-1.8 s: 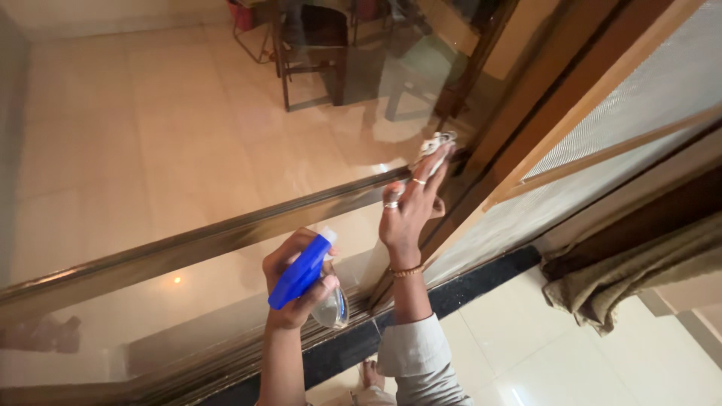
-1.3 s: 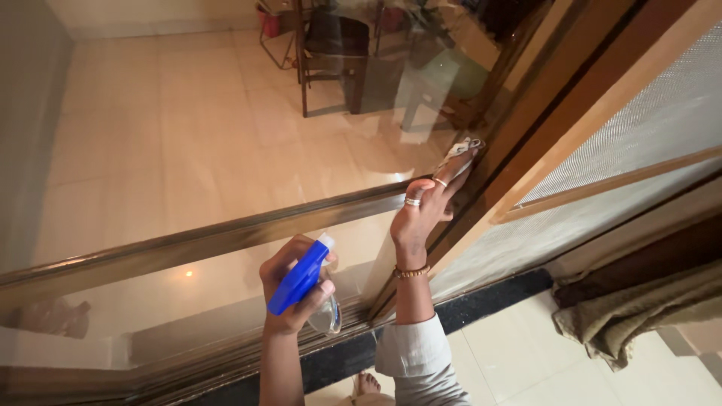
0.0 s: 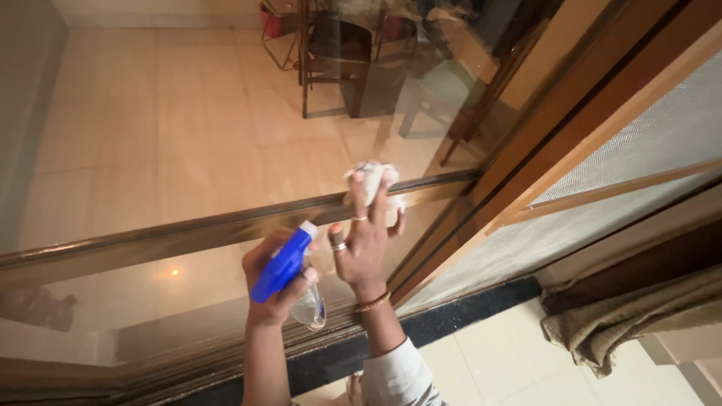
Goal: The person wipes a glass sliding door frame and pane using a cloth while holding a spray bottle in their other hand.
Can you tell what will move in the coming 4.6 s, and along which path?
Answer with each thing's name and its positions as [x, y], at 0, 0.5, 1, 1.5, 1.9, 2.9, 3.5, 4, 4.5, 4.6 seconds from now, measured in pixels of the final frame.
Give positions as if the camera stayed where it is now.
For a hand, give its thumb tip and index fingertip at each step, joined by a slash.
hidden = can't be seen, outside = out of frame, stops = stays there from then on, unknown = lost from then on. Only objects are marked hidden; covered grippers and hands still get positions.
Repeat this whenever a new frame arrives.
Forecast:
clear spray bottle with blue trigger head: [290, 272] [261, 272] [221, 287] [237, 278] [248, 271] [243, 270] [227, 277] stops
white cloth with dark stripes: [371, 179] [323, 189] [372, 117] [371, 136] [342, 165] [332, 169] [367, 152] [317, 157] [340, 156] [385, 153]
left hand: [311, 271]/[307, 244] [286, 266]/[276, 241] [246, 277]/[236, 255] [261, 273]/[254, 247] [268, 267]/[265, 245] [267, 265]/[262, 241] [250, 272]/[243, 244] stops
right hand: [336, 224]/[363, 175] [291, 227]/[309, 185] [310, 148]/[363, 110] [314, 161]/[362, 124] [294, 194]/[327, 157] [285, 212]/[331, 165] [337, 177]/[361, 146] [274, 195]/[310, 153] [282, 190]/[334, 147] [324, 171]/[383, 141]

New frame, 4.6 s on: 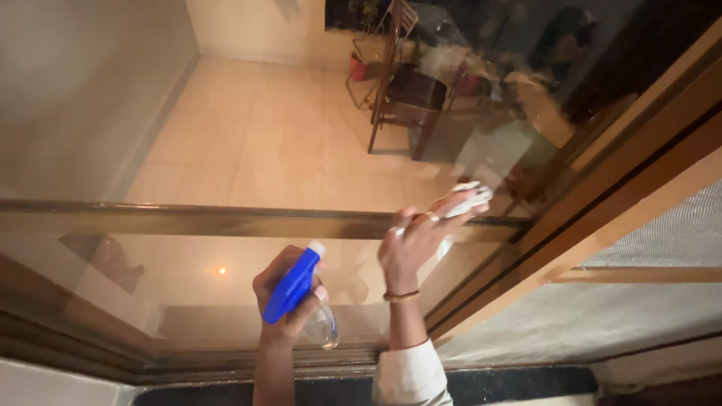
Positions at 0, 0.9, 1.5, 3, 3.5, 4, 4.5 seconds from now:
clear spray bottle with blue trigger head: [299, 292] [316, 284] [291, 286] [226, 306] [210, 329] [208, 313] [179, 303]
white cloth with dark stripes: [468, 198] [465, 197] [469, 215] [396, 228] [366, 225] [405, 235] [306, 244]
left hand: [320, 288]/[317, 265] [339, 278]/[333, 259] [316, 282]/[308, 262] [252, 306]/[251, 276] [239, 319]/[226, 297] [242, 298]/[224, 285] [213, 299]/[197, 275]
right hand: [406, 206]/[466, 187] [451, 218]/[474, 198] [453, 229]/[469, 215] [388, 240]/[392, 226] [360, 232]/[352, 228] [397, 246]/[409, 240] [304, 255]/[303, 249]

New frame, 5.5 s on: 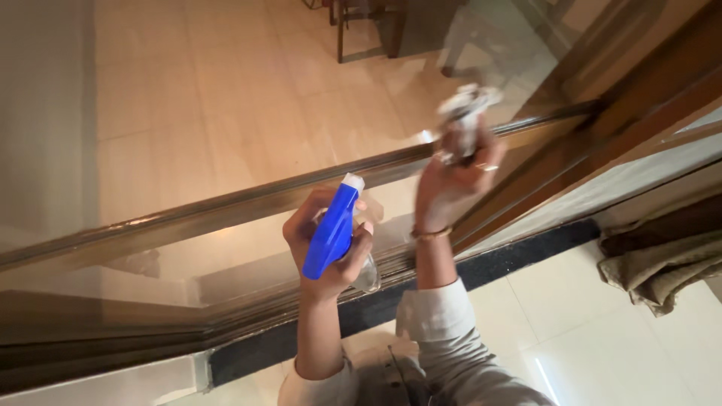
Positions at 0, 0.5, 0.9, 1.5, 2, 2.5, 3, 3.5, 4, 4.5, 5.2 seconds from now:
clear spray bottle with blue trigger head: [337, 233] [377, 214] [414, 209] [425, 209] [413, 223] [420, 226] [430, 227] [435, 227] [442, 228] [395, 234] [332, 254]
white cloth with dark stripes: [468, 107] [517, 107] [521, 109] [422, 126] [467, 123] [539, 92] [551, 97] [572, 89] [549, 98] [453, 126] [378, 144]
left hand: [366, 225]/[355, 206] [403, 205]/[389, 183] [432, 201]/[426, 186] [447, 202]/[434, 193] [436, 208]/[423, 204] [442, 214]/[428, 211] [451, 218]/[439, 218] [454, 216]/[444, 216] [463, 216]/[451, 216] [415, 223]/[403, 220] [357, 239]/[340, 241]
right hand: [456, 124]/[474, 124] [504, 120]/[514, 116] [513, 119]/[530, 110] [430, 151]/[441, 140] [472, 139]/[483, 125] [496, 139]/[525, 109] [525, 110]/[556, 99] [547, 108]/[586, 91] [531, 114]/[557, 103] [440, 159]/[454, 133] [388, 164]/[387, 155]

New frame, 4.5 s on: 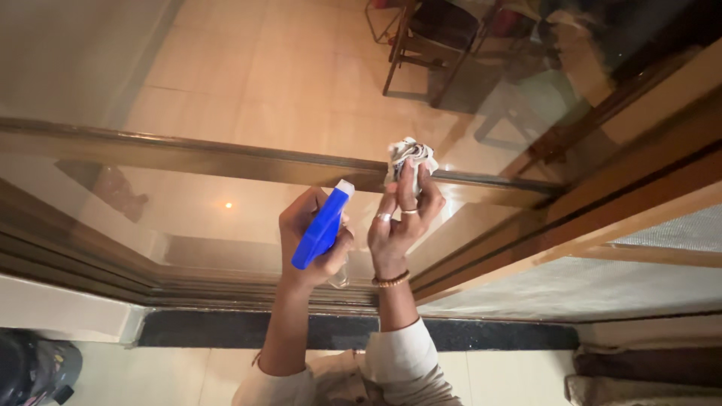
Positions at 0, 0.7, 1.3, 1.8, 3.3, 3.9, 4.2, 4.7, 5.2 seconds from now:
clear spray bottle with blue trigger head: [324, 232] [260, 230] [267, 221] [256, 225] [309, 225] [303, 228] [301, 230] stops
white cloth with dark stripes: [411, 159] [343, 153] [352, 152] [398, 159] [421, 159] [404, 157] [352, 170] [362, 183] [464, 158]
left hand: [346, 230]/[335, 223] [289, 225]/[272, 220] [290, 219]/[273, 214] [277, 224]/[268, 216] [325, 229]/[338, 208] [320, 236]/[328, 222] [321, 237]/[328, 226] [319, 244]/[319, 238] [317, 241]/[331, 225]
right hand: [395, 186]/[406, 163] [348, 176]/[346, 164] [352, 177]/[352, 163] [389, 179]/[397, 169] [406, 173]/[425, 163] [390, 175]/[409, 163] [345, 193]/[358, 171] [358, 209]/[362, 183] [449, 177]/[469, 169]

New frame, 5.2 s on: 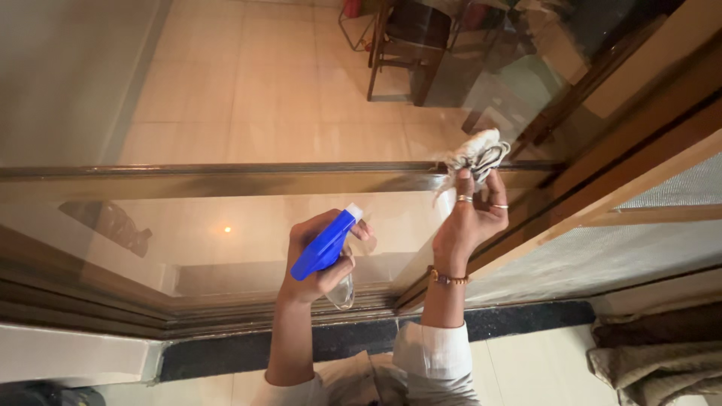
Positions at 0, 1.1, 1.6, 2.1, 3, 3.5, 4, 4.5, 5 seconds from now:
clear spray bottle with blue trigger head: [328, 250] [325, 250] [321, 251] [312, 249] [248, 247] [268, 252] [335, 233] [376, 220] [341, 222]
white cloth with dark stripes: [477, 155] [412, 158] [476, 167] [409, 165] [372, 168] [417, 167] [461, 153] [450, 139] [468, 142]
left hand: [348, 258]/[360, 240] [345, 256]/[356, 237] [338, 259]/[352, 240] [331, 258]/[343, 238] [269, 256]/[280, 238] [291, 261]/[302, 237] [360, 239]/[366, 215] [395, 229]/[404, 203] [359, 222]/[365, 203]
right hand: [464, 175]/[483, 165] [400, 173]/[418, 163] [463, 171]/[499, 172] [384, 175]/[411, 159] [369, 180]/[367, 167] [411, 177]/[421, 167] [452, 169]/[468, 158] [448, 157]/[459, 146] [457, 152]/[470, 145]

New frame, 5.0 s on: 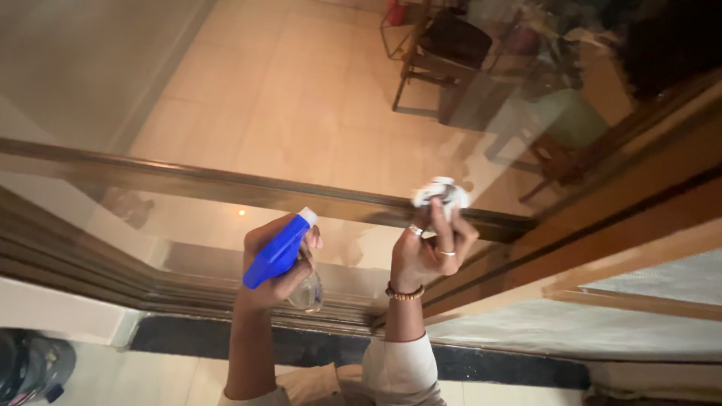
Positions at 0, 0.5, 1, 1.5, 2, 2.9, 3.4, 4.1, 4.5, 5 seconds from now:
clear spray bottle with blue trigger head: [285, 257] [231, 244] [212, 227] [190, 226] [176, 227] [173, 226] [239, 247] [219, 246] [157, 248] [82, 239]
white cloth with dark stripes: [440, 195] [430, 199] [247, 172] [316, 184] [318, 169] [263, 178] [339, 190] [328, 169] [365, 174] [254, 148]
left hand: [306, 259]/[313, 243] [254, 251]/[253, 232] [233, 240]/[230, 228] [212, 237]/[207, 227] [206, 238]/[197, 226] [195, 238]/[189, 226] [262, 257]/[261, 242] [247, 245]/[237, 237] [191, 249]/[179, 234] [110, 248]/[100, 238]
right hand: [429, 202]/[439, 200] [411, 199]/[428, 197] [251, 193]/[249, 187] [306, 190]/[314, 187] [301, 185]/[305, 168] [275, 194]/[259, 189] [333, 203]/[333, 200] [332, 190]/[330, 178] [358, 181]/[381, 185] [250, 161]/[271, 155]

